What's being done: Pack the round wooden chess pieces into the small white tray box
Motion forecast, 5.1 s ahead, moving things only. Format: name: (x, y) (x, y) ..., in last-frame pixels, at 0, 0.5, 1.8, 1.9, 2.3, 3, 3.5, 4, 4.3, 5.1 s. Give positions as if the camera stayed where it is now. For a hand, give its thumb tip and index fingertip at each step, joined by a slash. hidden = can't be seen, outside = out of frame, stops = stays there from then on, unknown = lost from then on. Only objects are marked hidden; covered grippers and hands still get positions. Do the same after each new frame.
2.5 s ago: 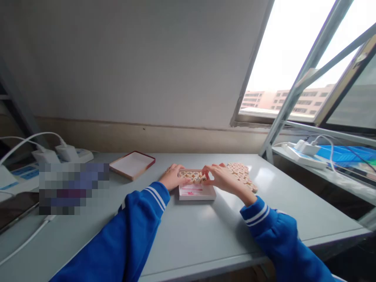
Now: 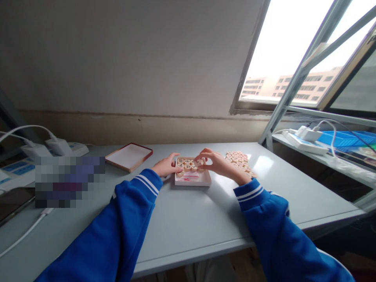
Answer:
round wooden chess piece: (198, 163) (187, 170) stops
round wooden chess piece: hidden hidden (228, 163) (222, 165) (195, 172) stops
round wooden chess piece: hidden hidden hidden hidden hidden hidden (232, 169) (204, 170) stops
right hand: (199, 166)/(195, 162) (190, 175)/(188, 172) (230, 167)/(228, 166) unknown

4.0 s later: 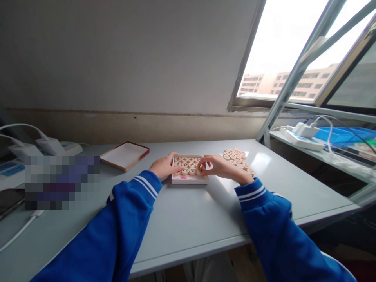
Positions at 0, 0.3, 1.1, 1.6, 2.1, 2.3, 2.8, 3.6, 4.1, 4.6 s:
round wooden chess piece: hidden hidden (222, 161) (177, 174) stops
round wooden chess piece: hidden hidden hidden hidden (228, 153) (226, 153) (224, 154) (188, 173) (185, 176) hidden
right hand: (202, 172)/(199, 169) (201, 172)/(202, 170) (220, 160)/(222, 159) (182, 176)/(179, 171) (192, 164)/(191, 165) (218, 153)/(218, 150) (224, 154)/(223, 151) (193, 174)/(189, 170) (190, 176)/(189, 175) (189, 177)/(187, 177)

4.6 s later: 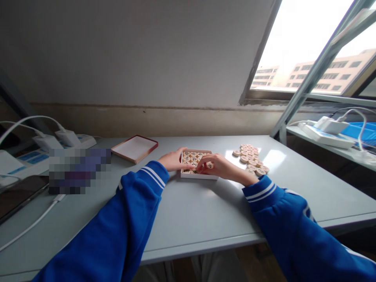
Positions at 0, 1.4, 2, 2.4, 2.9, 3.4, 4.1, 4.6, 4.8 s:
round wooden chess piece: hidden hidden hidden hidden (261, 171) (249, 171) (210, 169) stops
left hand: (195, 168)/(186, 148) (196, 169)/(188, 148) (197, 169)/(187, 147) (196, 168)/(187, 148) (184, 153)/(184, 150) (180, 154)/(181, 150) stops
right hand: (199, 171)/(197, 171) (207, 170)/(202, 167) (209, 168)/(211, 170) (211, 165)/(212, 168) (262, 175)/(262, 170) (249, 174)/(246, 169) (213, 168)/(209, 168) (247, 169)/(245, 166) (252, 170)/(250, 170)

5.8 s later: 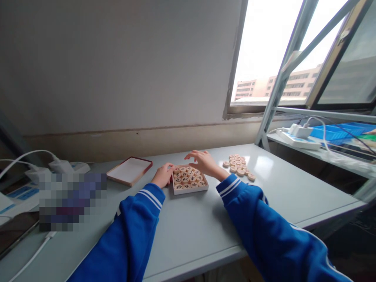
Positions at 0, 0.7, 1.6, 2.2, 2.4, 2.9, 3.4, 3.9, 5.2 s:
round wooden chess piece: (226, 164) (225, 165) (183, 167) stops
round wooden chess piece: hidden hidden hidden hidden hidden hidden (230, 163) (223, 163) (190, 167)
right hand: (190, 164)/(187, 160) (226, 164)/(223, 162) (184, 169)/(181, 164) (187, 167)/(183, 162) (208, 158)/(205, 154) (229, 159)/(226, 157) (231, 163)/(227, 159) (223, 162)/(221, 161) (220, 158)/(219, 156)

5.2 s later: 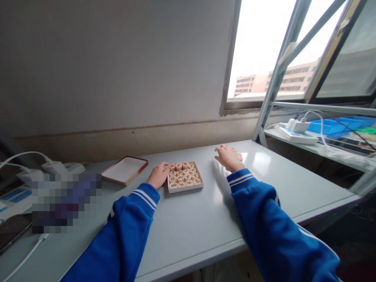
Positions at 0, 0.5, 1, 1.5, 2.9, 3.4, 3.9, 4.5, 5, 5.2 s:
round wooden chess piece: hidden (225, 158) (201, 158) (191, 164) hidden (191, 165) stops
round wooden chess piece: hidden hidden hidden (226, 160) (172, 169) stops
round wooden chess piece: hidden hidden hidden (229, 166) (229, 166) (227, 167) (226, 167) (193, 160) (178, 171) (179, 170)
left hand: (168, 168)/(170, 166) (168, 168)/(170, 166) (168, 168)/(170, 166) (168, 169)/(170, 166) (169, 169)/(173, 172) (175, 171)/(174, 172) stops
right hand: (216, 156)/(215, 153) (224, 157)/(223, 157) (199, 158)/(199, 157) (191, 165)/(189, 162) (175, 171)/(176, 168) (201, 160)/(201, 157) (226, 169)/(218, 161) (195, 162)/(193, 159) (182, 172)/(177, 169) (182, 172)/(177, 167)

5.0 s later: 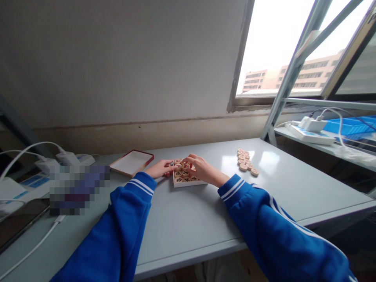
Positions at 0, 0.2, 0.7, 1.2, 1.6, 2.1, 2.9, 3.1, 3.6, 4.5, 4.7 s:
round wooden chess piece: hidden hidden hidden hidden (235, 156) (228, 157) (197, 161) (192, 165) stops
round wooden chess piece: hidden hidden hidden hidden hidden hidden (231, 157) (231, 157) (231, 157) (223, 159) (204, 160)
left hand: (180, 168)/(181, 165) (180, 167)/(181, 165) (180, 168)/(180, 165) (179, 167)/(178, 165) (177, 163)/(172, 164) (175, 166)/(170, 172) stops
right hand: (187, 167)/(183, 164) (188, 167)/(183, 162) (186, 168)/(183, 162) (229, 153)/(230, 149) (237, 157)/(233, 157) (229, 152)/(229, 152) (198, 162)/(198, 159) (193, 166)/(193, 163) (193, 166)/(192, 161) (221, 157)/(223, 158) (205, 160)/(206, 158)

